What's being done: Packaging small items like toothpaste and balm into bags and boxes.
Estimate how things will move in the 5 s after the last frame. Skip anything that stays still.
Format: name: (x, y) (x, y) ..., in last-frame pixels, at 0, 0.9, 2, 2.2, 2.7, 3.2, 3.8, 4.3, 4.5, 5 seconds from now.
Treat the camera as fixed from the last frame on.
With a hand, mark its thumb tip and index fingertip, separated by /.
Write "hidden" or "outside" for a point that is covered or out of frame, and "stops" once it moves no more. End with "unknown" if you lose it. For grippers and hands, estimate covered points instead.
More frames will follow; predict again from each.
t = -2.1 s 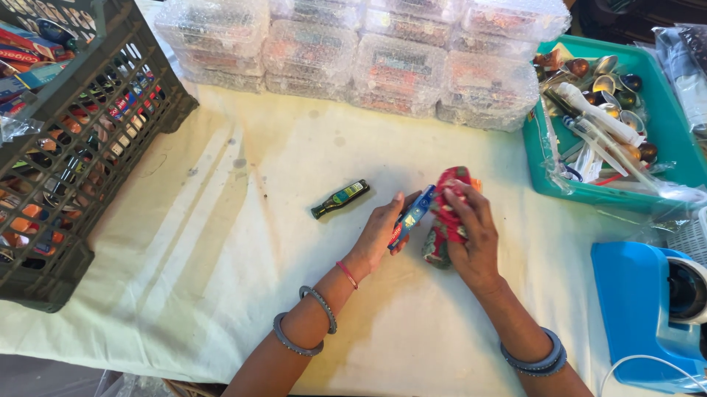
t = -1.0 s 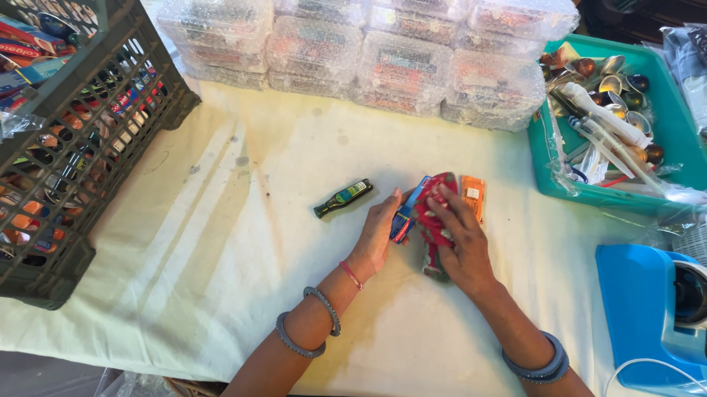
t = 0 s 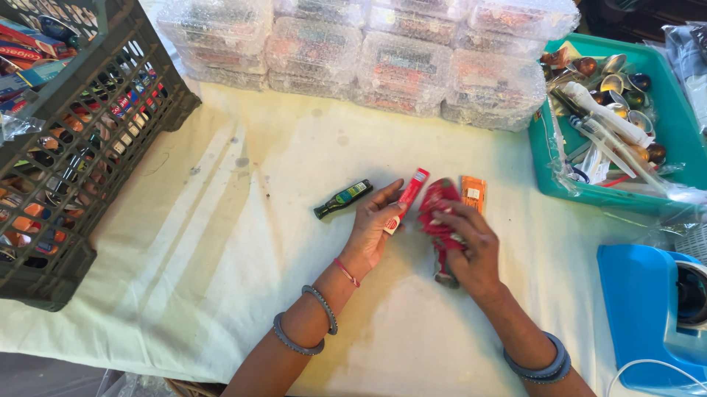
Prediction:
red and blue Colgate toothpaste box: (407, 201) (418, 215) (418, 206) (431, 206) (425, 226) (412, 206) (454, 206) (463, 199) stops
red and green patterned cloth: (442, 224) (442, 221) (445, 232) (463, 218) (446, 235) (436, 241) (511, 212) (503, 219) (480, 232) (428, 212)
small dark green bottle: (345, 197) (345, 197) (345, 197) (345, 197) (345, 197) (345, 197) (345, 197) (347, 198) (364, 203) (395, 223)
small orange packet: (473, 195) (473, 195) (473, 195) (473, 195) (473, 195) (473, 195) (490, 199) (482, 196) stops
left hand: (401, 204)/(404, 183) (418, 219)/(419, 193) (420, 209)/(400, 167) (428, 220)/(417, 176) (428, 241)/(429, 210) (417, 220)/(400, 182) (456, 197)/(435, 162) (333, 221)/(317, 196) (347, 223)/(340, 215) (384, 238)/(379, 227)
right hand: (452, 248)/(433, 217) (448, 236)/(437, 197) (454, 244)/(443, 214) (472, 235)/(463, 199) (436, 233)/(448, 204) (428, 242)/(435, 212) (516, 188)/(525, 188) (534, 197)/(518, 200) (504, 203)/(493, 195) (423, 235)/(419, 217)

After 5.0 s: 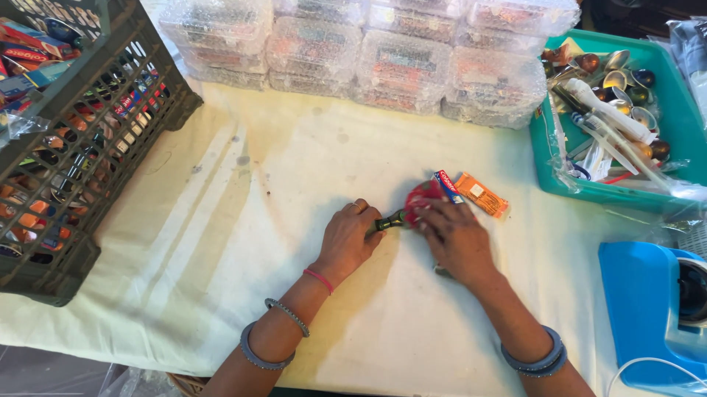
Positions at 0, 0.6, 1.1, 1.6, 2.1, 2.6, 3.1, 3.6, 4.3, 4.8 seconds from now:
red and green patterned cloth: (425, 210) (432, 203) (421, 201) (432, 201) (433, 203) (403, 210) (404, 215) (428, 227) (422, 236) (426, 228)
left hand: (382, 235)/(377, 225) (381, 223)/(373, 231) (380, 235)/(374, 223) (380, 236)/(379, 226) (382, 233)/(382, 222) (382, 215)/(376, 204) (387, 226)/(385, 208) (397, 226)/(395, 201) (395, 222)/(394, 200) (386, 210)/(385, 200)
right hand: (421, 232)/(416, 214) (430, 222)/(430, 204) (427, 219)/(427, 199) (432, 218)/(429, 201) (432, 218)/(429, 202) (406, 241)/(399, 225) (404, 238)/(400, 218) (435, 225)/(433, 207) (421, 222)/(418, 205) (416, 226)/(420, 203)

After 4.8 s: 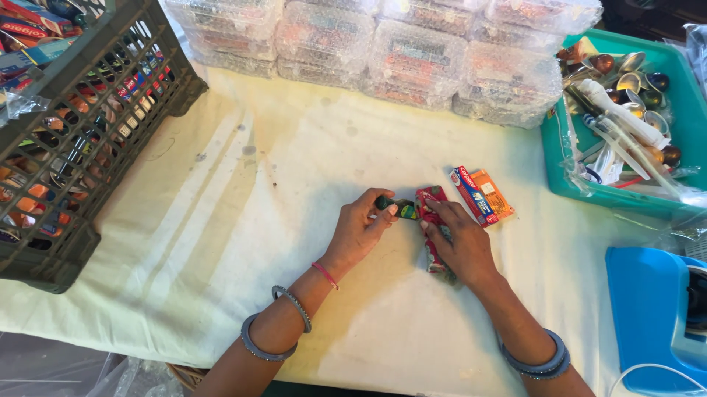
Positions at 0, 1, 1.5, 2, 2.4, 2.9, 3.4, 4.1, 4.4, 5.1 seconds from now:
red and green patterned cloth: (434, 228) (424, 236) (422, 223) (440, 222) (408, 215) (427, 237) (417, 245) (411, 243) (414, 238) (415, 237)
small dark green bottle: (399, 207) (389, 210) (396, 228) (407, 227) (385, 235) (394, 210) (395, 212) (380, 210) (391, 236) (390, 222)
left hand: (395, 208)/(393, 198) (409, 218)/(402, 209) (409, 234)/(405, 213) (413, 243)/(419, 203) (384, 198)/(410, 216) (369, 189)/(403, 192) (370, 191)/(402, 197) (372, 193)/(386, 191) (395, 202)/(404, 215) (389, 201)/(405, 200)
right hand: (425, 226)/(430, 202) (417, 238)/(414, 219) (426, 234)/(431, 209) (439, 218)/(443, 199) (412, 245)/(405, 224) (425, 235)/(420, 214) (413, 236)/(414, 210) (407, 254)/(397, 232) (414, 235)/(416, 208) (416, 228)/(418, 202)

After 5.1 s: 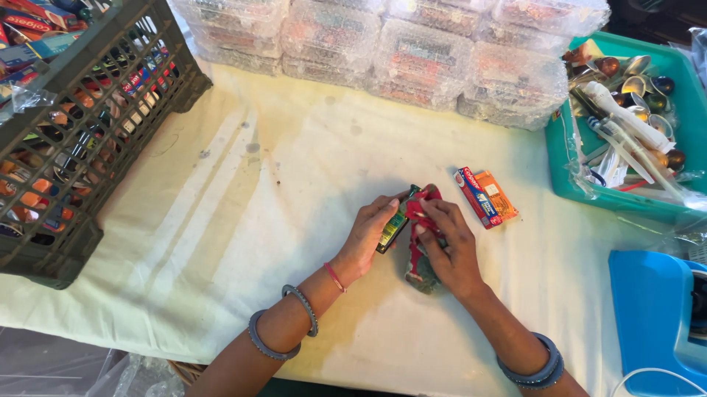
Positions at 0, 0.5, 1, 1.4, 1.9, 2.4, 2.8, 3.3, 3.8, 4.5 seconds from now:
red and green patterned cloth: (421, 237) (399, 239) (405, 240) (426, 232) (397, 237) (430, 263) (544, 219) (542, 235) (526, 222) (534, 250)
small dark green bottle: (395, 222) (387, 212) (398, 205) (389, 210) (389, 208) (406, 206) (475, 209) (460, 197) stops
left hand: (395, 200)/(410, 200) (385, 196)/(397, 187) (388, 195)/(404, 199) (388, 196)/(400, 192) (387, 195)/(398, 189) (401, 214)/(416, 188) (449, 208)/(484, 195) (393, 271)/(398, 237) (367, 292)/(368, 263) (362, 294)/(366, 265)
right hand: (422, 228)/(424, 202) (405, 269)/(390, 248) (411, 244)/(405, 219) (423, 240)/(415, 217) (404, 260)/(391, 238) (450, 289)/(432, 277) (549, 217)/(546, 197) (545, 221)/(544, 205) (534, 221)/(527, 196) (545, 241)/(541, 223)

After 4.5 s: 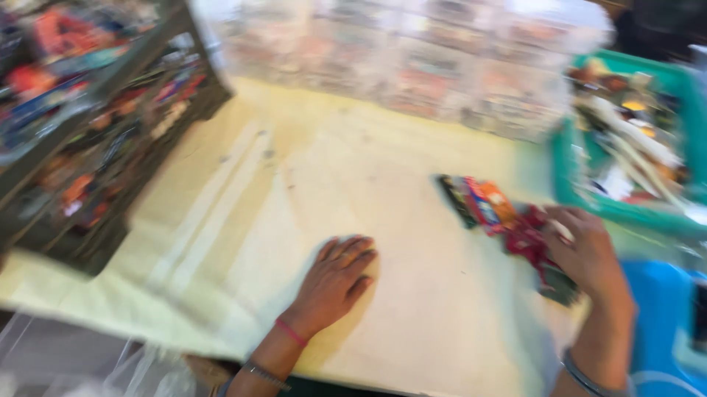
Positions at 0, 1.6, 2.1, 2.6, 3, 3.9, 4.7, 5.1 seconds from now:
red and green patterned cloth: (536, 248) (555, 242) stops
small clear plastic bag: hidden hidden hidden hidden (602, 156) (407, 188) (413, 188) (411, 198)
left hand: (369, 283)/(373, 256) (413, 205)/(416, 199) (414, 206)/(417, 201) (415, 205)/(418, 201) (417, 203)/(420, 199) (380, 176)/(371, 156) (422, 196)/(416, 166) (435, 212)/(430, 176)

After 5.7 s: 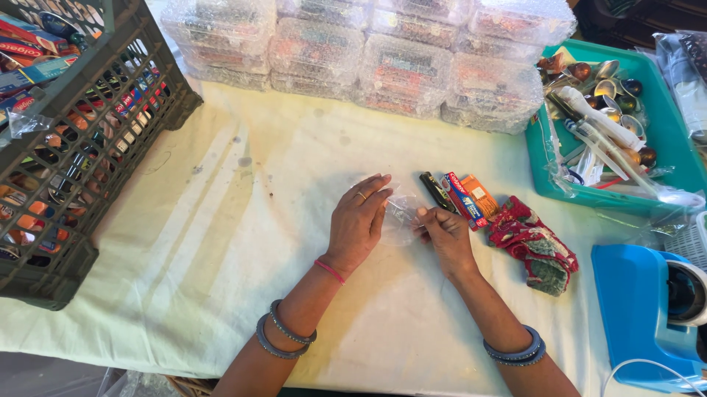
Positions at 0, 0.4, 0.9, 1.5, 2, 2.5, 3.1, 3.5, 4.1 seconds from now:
small dark green bottle: (439, 194) (439, 194) (439, 194) (439, 194) (439, 194) (439, 194) (440, 195) (444, 202) (414, 218)
small clear plastic bag: (392, 213) (387, 213) (383, 212) (379, 219) (393, 217) (385, 216) (382, 214) stops
left hand: (386, 202)/(392, 193) (387, 205)/(388, 192) (390, 206)/(393, 182) (357, 181)/(364, 178) (411, 239)/(408, 188) (396, 224)/(409, 193) (388, 212)/(397, 190) (387, 212)/(395, 190) (390, 216)/(401, 198)
right hand: (423, 210)/(417, 225) (432, 213)/(425, 211) (416, 220)/(400, 207) (422, 222)/(407, 222) (427, 213)/(409, 201) (431, 208)/(397, 211) (449, 215)/(460, 214) (457, 227)/(470, 224) (422, 231)/(430, 220)

